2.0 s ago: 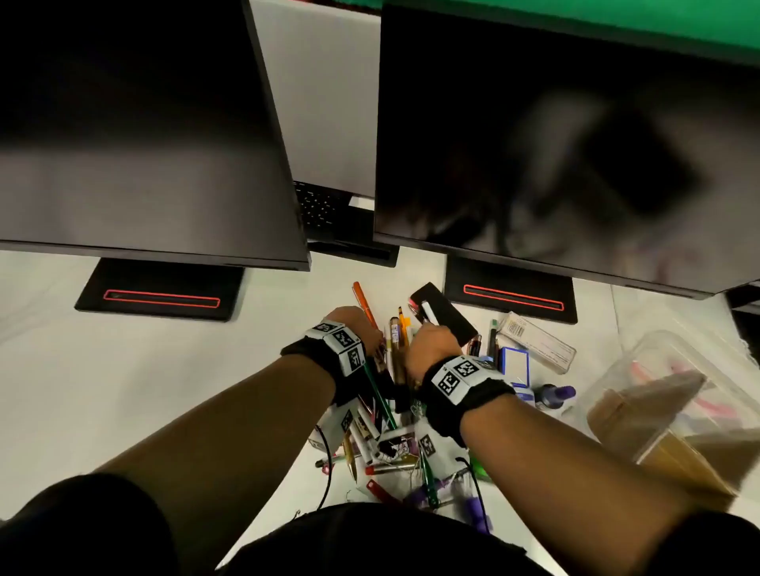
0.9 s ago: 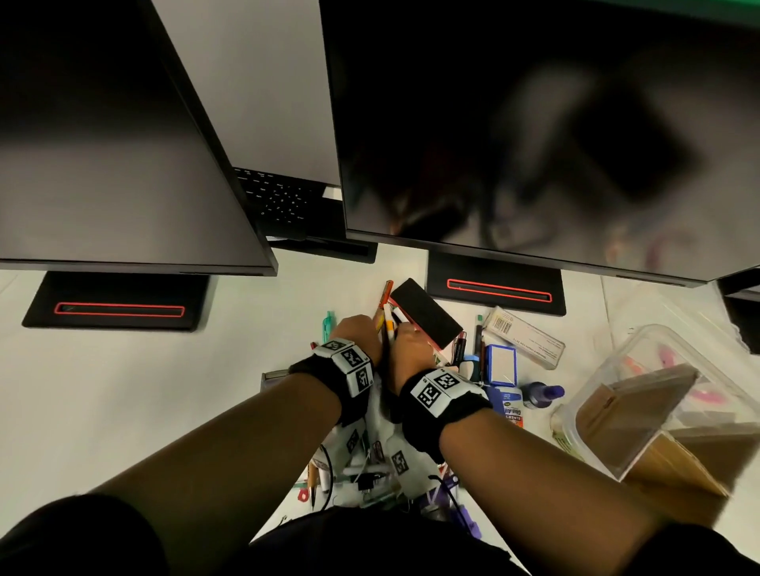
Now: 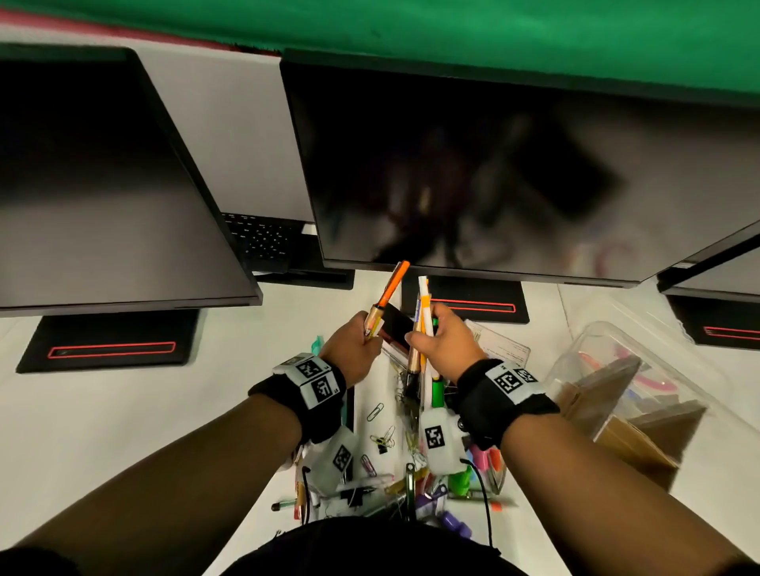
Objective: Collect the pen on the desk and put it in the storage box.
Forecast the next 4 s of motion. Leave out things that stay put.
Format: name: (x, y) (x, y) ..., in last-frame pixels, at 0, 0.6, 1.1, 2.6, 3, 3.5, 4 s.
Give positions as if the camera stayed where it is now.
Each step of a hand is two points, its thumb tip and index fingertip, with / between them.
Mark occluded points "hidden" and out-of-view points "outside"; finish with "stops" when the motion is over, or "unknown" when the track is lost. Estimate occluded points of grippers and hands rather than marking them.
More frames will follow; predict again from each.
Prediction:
orange pen: (393, 285) (458, 305) (484, 318) (540, 357) (543, 334) (449, 365) (503, 403)
yellow marker: (373, 323) (419, 344) (439, 356) (485, 371) (482, 357) (431, 281) (416, 264)
bunch of white, yellow and green pens: (424, 333) (513, 344) (549, 349) hidden hidden hidden hidden
left hand: (380, 333)/(379, 328) (448, 363)/(437, 352) (474, 389)/(468, 352) (507, 389)/(504, 370) (504, 373)/(506, 366) (458, 291)/(468, 287) (448, 267)/(450, 274)
right hand: (405, 332)/(411, 316) (512, 320)/(519, 326) (551, 327)/(556, 334) (563, 371)/(560, 365) (549, 323)/(541, 329) (431, 398)/(426, 359) (478, 366)/(477, 371)

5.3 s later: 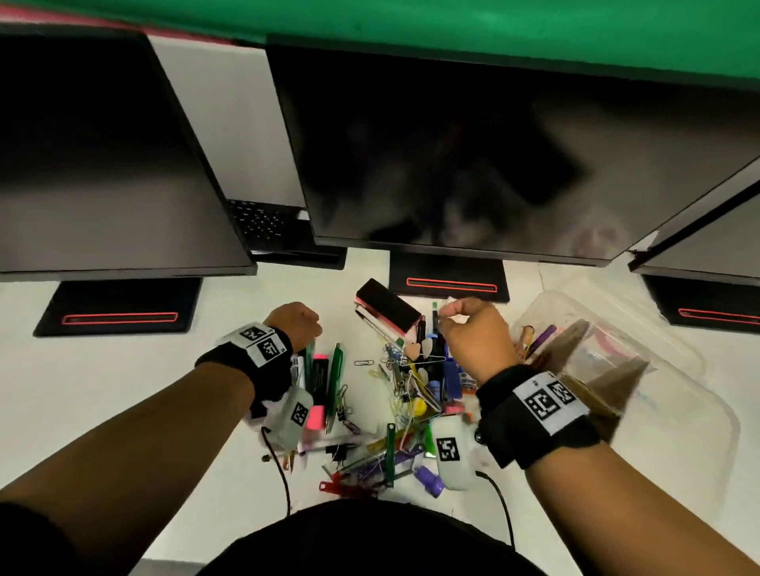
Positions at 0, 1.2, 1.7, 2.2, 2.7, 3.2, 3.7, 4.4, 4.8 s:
teal pen: (309, 360) (334, 318) (328, 317) (320, 300) (324, 286) (354, 303) (344, 302) (330, 294) (400, 314)
blue and black highlighter: hidden hidden (404, 359) (414, 347) (402, 375) (395, 376) (389, 383) (370, 383) (420, 384)
white pen with black band: hidden hidden hidden hidden (345, 357) (345, 358) (338, 343) (325, 312) (304, 299)
left hand: (319, 328)/(317, 322) (338, 353)/(326, 333) (334, 345)/(326, 335) (315, 323)/(326, 311) (331, 307)/(333, 291) (340, 311)/(345, 292) (324, 293)/(315, 279) (327, 303)/(340, 306) (305, 315)/(311, 319)
right hand: (442, 317)/(439, 313) (418, 343)/(427, 344) (394, 370)/(420, 352) (413, 358)/(438, 318) (360, 349)/(367, 353) (361, 346)/(361, 343) (352, 361)/(358, 354) (336, 359)/(336, 352) (400, 347)/(397, 354)

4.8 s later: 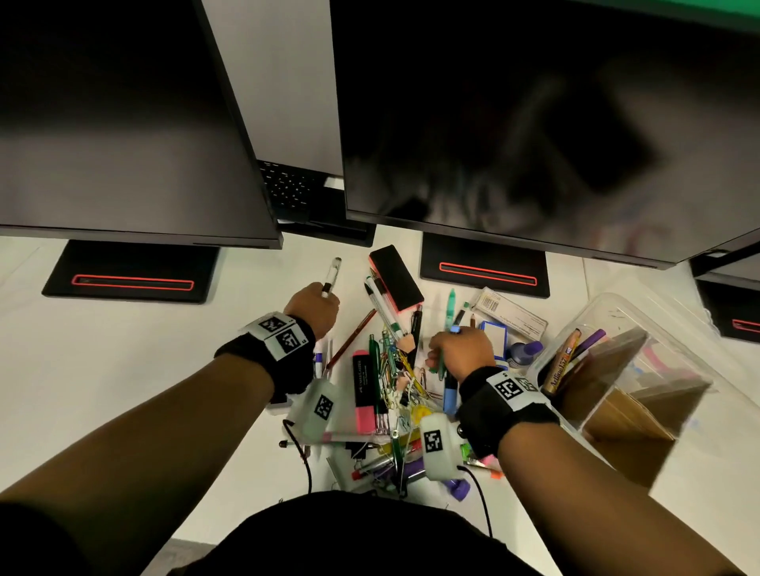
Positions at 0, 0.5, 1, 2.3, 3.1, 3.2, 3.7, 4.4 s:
teal pen: (450, 315) (445, 317) (429, 290) (383, 289) (406, 296) (419, 289) (517, 302) (618, 329)
blue and black highlighter: (451, 382) hidden hidden hidden hidden hidden (503, 391) (585, 394)
white pen with black band: (330, 279) (339, 317) (342, 293) (336, 292) (356, 297) (366, 304) (385, 295) (386, 274)
left hand: (331, 297)/(336, 300) (327, 340)/(318, 342) (346, 319)/(329, 328) (342, 317)/(328, 315) (355, 319)/(340, 320) (359, 329)/(346, 323) (377, 322)/(364, 320) (384, 311)/(373, 310)
right hand: (431, 340)/(429, 348) (442, 337)/(462, 327) (423, 313)/(427, 314) (387, 314)/(395, 307) (403, 319)/(417, 317) (412, 317)/(423, 321) (483, 330)/(479, 341) (577, 348)/(586, 351)

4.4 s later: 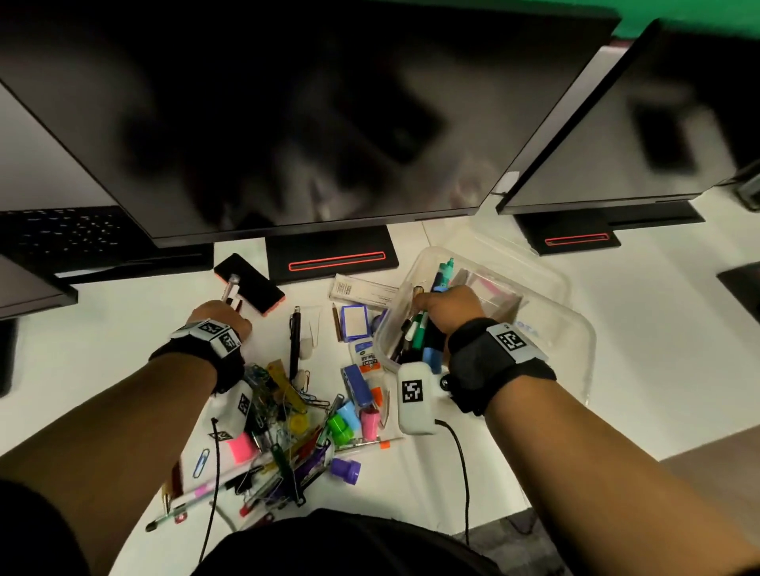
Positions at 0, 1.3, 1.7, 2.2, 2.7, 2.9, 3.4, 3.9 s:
teal pen: (445, 276) hidden (412, 303) stops
blue and black highlighter: (433, 341) hidden (403, 347) (403, 347) (403, 347) (403, 347) (403, 347) hidden
white pen with black band: (230, 291) hidden (416, 306) stops
black pen: (294, 342) (294, 342) (294, 342) (294, 342) (301, 325) (301, 327) (268, 315) (190, 349)
left hand: (238, 329)/(229, 332) (433, 317)/(421, 302) (380, 298)/(408, 290) (281, 336)/(279, 329) (301, 339)/(284, 328) (293, 339)/(283, 331) (265, 319)/(262, 320) (192, 346)/(192, 341)
right hand: (410, 303)/(417, 304) (428, 397)/(438, 323) (437, 397)/(439, 329) (352, 370)/(347, 362) (308, 356)/(306, 356) (317, 340)/(326, 337) (315, 340)/(329, 324) (316, 324)/(331, 309)

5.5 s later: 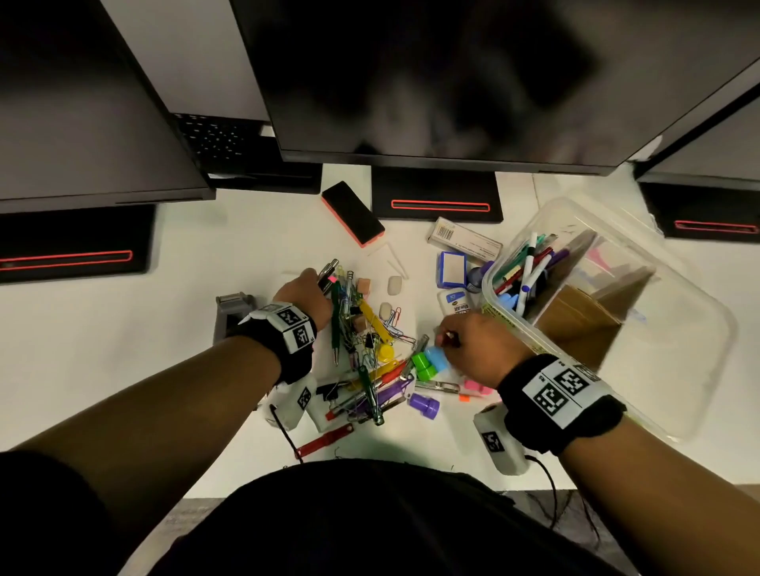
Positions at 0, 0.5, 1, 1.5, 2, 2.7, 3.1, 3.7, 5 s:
black pen: (327, 273) (344, 277) hidden hidden hidden (300, 256) (242, 244) (206, 260) (248, 249)
pink and black highlighter: hidden hidden (334, 296) (318, 333) (322, 356) (279, 292) (227, 292) (203, 311) (238, 301)
white pen with orange tip: hidden hidden (436, 375) (364, 434) (381, 365) (370, 344) (344, 366) (316, 264) (340, 268)
left hand: (329, 297)/(316, 290) (347, 298)/(332, 292) (335, 313)/(325, 304) (319, 357)/(313, 337) (313, 367)/(317, 353) (313, 294)/(309, 275) (270, 277)/(263, 270) (235, 290)/(228, 283) (270, 281)/(269, 276)
right hand: (448, 339)/(435, 341) (455, 386)/(445, 379) (456, 390)/(454, 391) (372, 449)/(370, 443) (397, 376)/(388, 374) (386, 355)/(376, 341) (365, 373)/(358, 365) (312, 285)/(324, 286) (329, 293)/(335, 310)

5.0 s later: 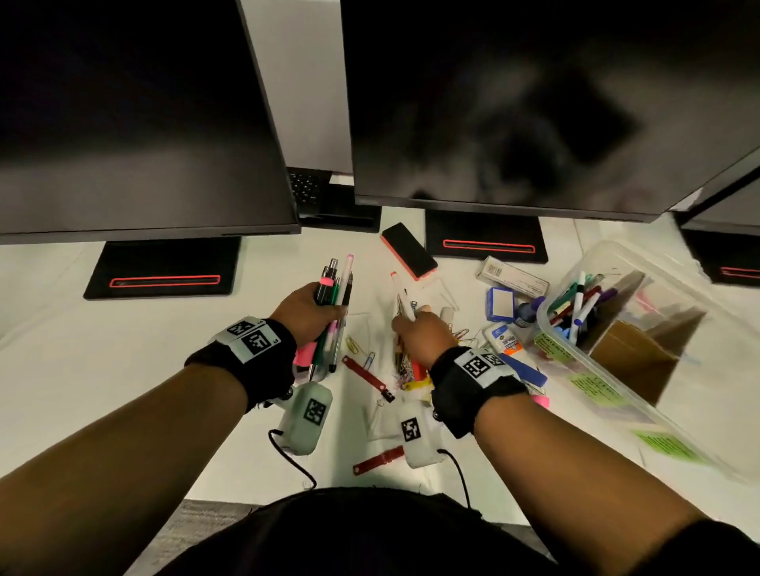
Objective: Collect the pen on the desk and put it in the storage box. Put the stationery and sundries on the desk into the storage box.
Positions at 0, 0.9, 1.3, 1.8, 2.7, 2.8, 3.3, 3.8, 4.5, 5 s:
pink and black highlighter: (316, 321) (597, 295) (591, 319) stops
white pen with orange tip: (403, 297) (674, 324) (668, 307) (590, 280) (583, 290) stops
gray tape dispenser: (315, 343) (315, 343) (315, 343) (315, 343) (315, 343) (315, 343) (305, 341) (397, 322) (662, 305) outside
left hand: (344, 304)/(342, 300) (620, 292)/(594, 283) (579, 273)/(592, 258) (522, 297)/(538, 293) (339, 316)/(338, 303) (312, 324)/(305, 307) (334, 352)/(298, 314) (380, 346)/(393, 274) (595, 295)/(620, 241) (512, 274)/(513, 270)
right hand: (394, 318)/(397, 335) (650, 344)/(640, 349) (637, 330)/(645, 345) (591, 291)/(579, 296) (424, 342)/(416, 330) (397, 359)/(389, 340) (379, 368)/(369, 347) (397, 356)/(399, 301) (602, 352)/(618, 337) (725, 376)/outside

